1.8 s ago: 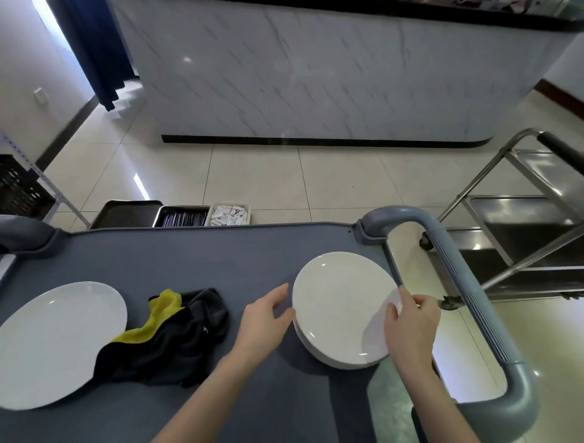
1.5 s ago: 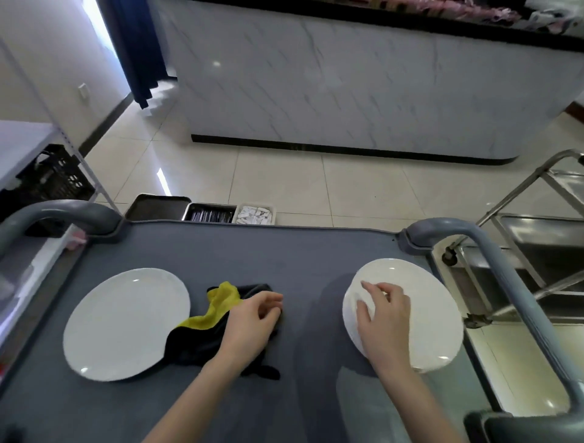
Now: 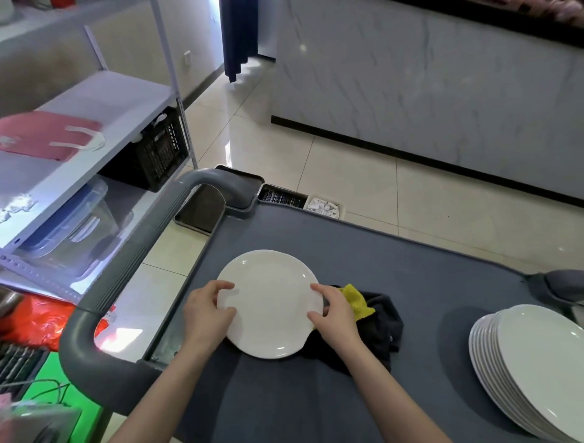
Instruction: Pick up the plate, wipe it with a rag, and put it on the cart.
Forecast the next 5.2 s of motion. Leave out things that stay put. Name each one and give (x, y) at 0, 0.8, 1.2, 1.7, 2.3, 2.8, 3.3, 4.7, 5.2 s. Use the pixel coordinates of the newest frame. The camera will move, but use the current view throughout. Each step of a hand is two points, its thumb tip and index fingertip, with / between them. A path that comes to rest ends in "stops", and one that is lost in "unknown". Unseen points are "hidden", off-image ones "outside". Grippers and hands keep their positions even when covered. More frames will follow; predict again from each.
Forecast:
white round plate: (268, 303) (362, 302) (341, 305) (271, 318) (290, 311) (348, 287) (358, 290) (392, 326) (386, 330)
yellow and black rag: (360, 324) (360, 324) (360, 324) (368, 322) (379, 345) (399, 343) (395, 336) (391, 365) (400, 390)
left hand: (229, 311)/(235, 286) (319, 311)/(327, 285) (311, 326)/(308, 293) (246, 348)/(235, 311) (264, 334)/(253, 297) (313, 300)/(304, 264) (322, 304)/(322, 264) (356, 315)/(349, 272) (351, 322)/(324, 274)
right hand: (312, 315)/(311, 286) (415, 309)/(415, 279) (396, 306)/(396, 280) (330, 351)/(321, 324) (375, 310)/(386, 327) (398, 375)/(391, 366) (389, 311)/(381, 283) (366, 314)/(351, 286) (380, 353)/(373, 334)

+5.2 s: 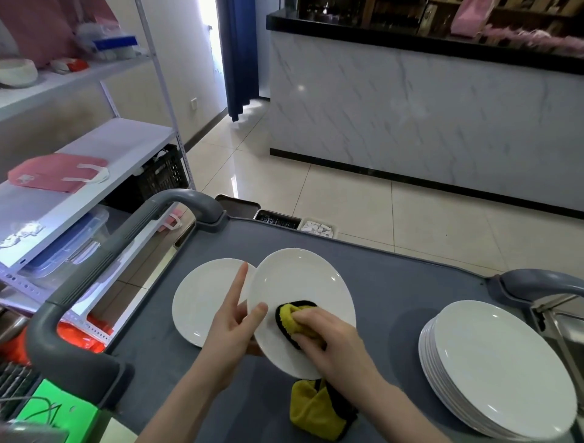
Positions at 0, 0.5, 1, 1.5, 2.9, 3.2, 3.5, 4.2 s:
white round plate: (301, 312) (301, 307) (305, 313) (286, 302) (273, 308) (286, 308) (288, 307) (299, 312)
yellow and black rag: (316, 370) (313, 367) (312, 350) (327, 373) (318, 345) (344, 341) (345, 335) (342, 343)
left hand: (267, 305)/(247, 265) (263, 301)/(254, 266) (268, 300)/(261, 265) (253, 291)/(246, 258) (247, 317)/(233, 270) (246, 315)/(243, 267) (250, 306)/(254, 265) (291, 301)/(312, 283)
right hand: (294, 333)/(289, 316) (278, 355)/(262, 317) (269, 318)/(261, 283) (316, 329)/(313, 298) (310, 340)/(304, 307) (347, 299)/(339, 277) (351, 300)/(341, 269) (332, 293)/(319, 284)

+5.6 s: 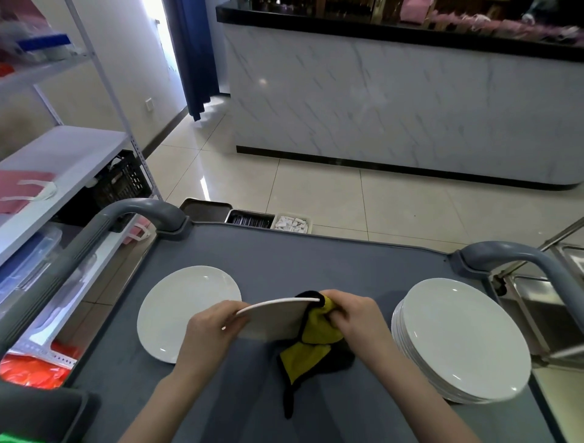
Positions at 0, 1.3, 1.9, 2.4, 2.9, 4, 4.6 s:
left hand: (243, 310)/(249, 314) (244, 302)/(249, 299) (248, 302)/(254, 304) (276, 296)/(277, 295) (288, 294)/(286, 297) (236, 296)/(241, 298) (242, 289)/(241, 283)
right hand: (330, 311)/(313, 300) (327, 297)/(312, 284) (329, 298)/(315, 283) (325, 303)/(308, 289) (319, 300)/(299, 292) (332, 300)/(315, 281) (325, 309)/(308, 295)

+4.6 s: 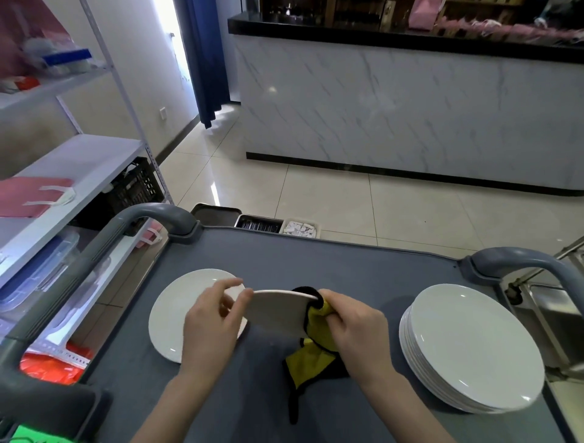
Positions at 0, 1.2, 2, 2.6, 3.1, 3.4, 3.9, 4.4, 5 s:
white round plate: (278, 312) (246, 305) (219, 311) (244, 284) (303, 288) (367, 301) (446, 339) (447, 341) (443, 345)
yellow and black rag: (316, 345) (296, 334) (287, 349) (293, 348) stops
left hand: (250, 291)/(249, 285) (217, 314)/(205, 273) (179, 316)/(165, 278) (178, 259)/(195, 263) (246, 294)/(249, 257) (321, 294)/(324, 267) (415, 326)/(428, 305) (423, 331)/(434, 311) (418, 332)/(422, 311)
right hand: (332, 312)/(315, 298) (294, 313)/(268, 282) (284, 342)/(264, 300) (275, 275)/(264, 267) (354, 279)/(343, 274) (447, 299)/(446, 272) (544, 351)/(538, 324) (545, 352)/(533, 336) (536, 350)/(534, 328)

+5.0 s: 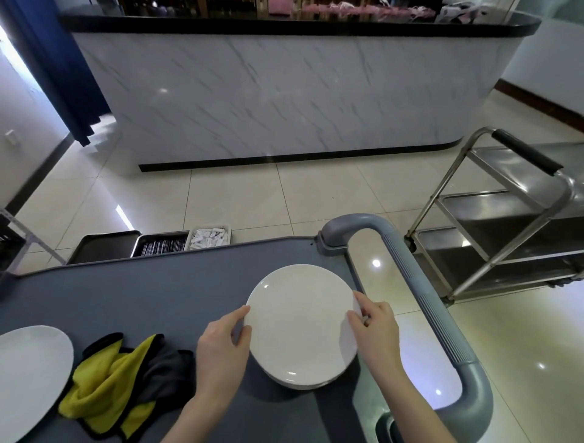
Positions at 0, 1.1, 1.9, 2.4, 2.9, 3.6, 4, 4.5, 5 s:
white round plate: (303, 324) (332, 310) stops
white round plate: (15, 385) (15, 385) (21, 391) (27, 372) (19, 365) outside (12, 369) (33, 367) (23, 373)
yellow and black rag: (125, 385) (125, 385) (125, 385) (125, 385) (125, 385) (114, 392) (49, 393) (103, 344) (46, 376)
left hand: (245, 329)/(249, 306) outside outside outside outside outside outside outside outside
right hand: (353, 310)/(354, 288) (47, 379)/(45, 361) (42, 389)/(51, 351) (64, 371)/(51, 332) (63, 357)/(67, 323) (75, 396)/(99, 396) outside/(17, 378) (39, 335)/(47, 297) outside

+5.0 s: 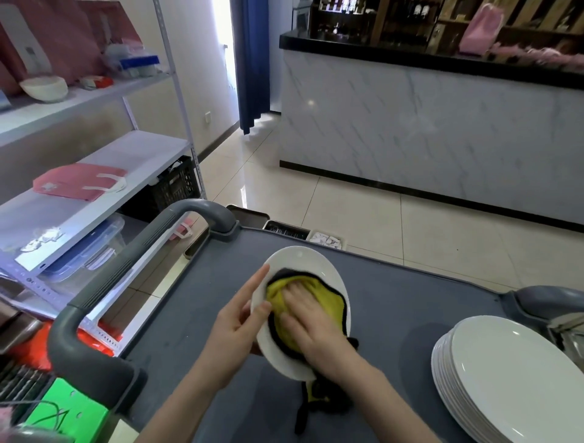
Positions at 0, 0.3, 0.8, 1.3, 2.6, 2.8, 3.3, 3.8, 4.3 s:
white round plate: (301, 313) (297, 306) (275, 303) (296, 324) (278, 312) (291, 320) (302, 317) (303, 318) (309, 317)
yellow and black rag: (309, 322) (304, 315) (312, 349) (313, 301) (322, 339) (337, 325) (344, 338) (338, 336) (349, 336)
left hand: (273, 302)/(267, 268) (277, 304)/(251, 254) (245, 303)/(226, 262) (270, 319)/(258, 272) (253, 315)/(239, 267) (255, 323)/(257, 274) (264, 311)/(271, 275) (294, 308)/(319, 294) (281, 289)/(286, 289)
right hand: (282, 313)/(278, 284) (271, 320)/(259, 291) (300, 371)/(281, 344) (287, 306)/(281, 273) (313, 352)/(303, 324) (332, 320)/(321, 293) (341, 311)/(339, 297) (340, 310)/(319, 296) (358, 314)/(342, 295)

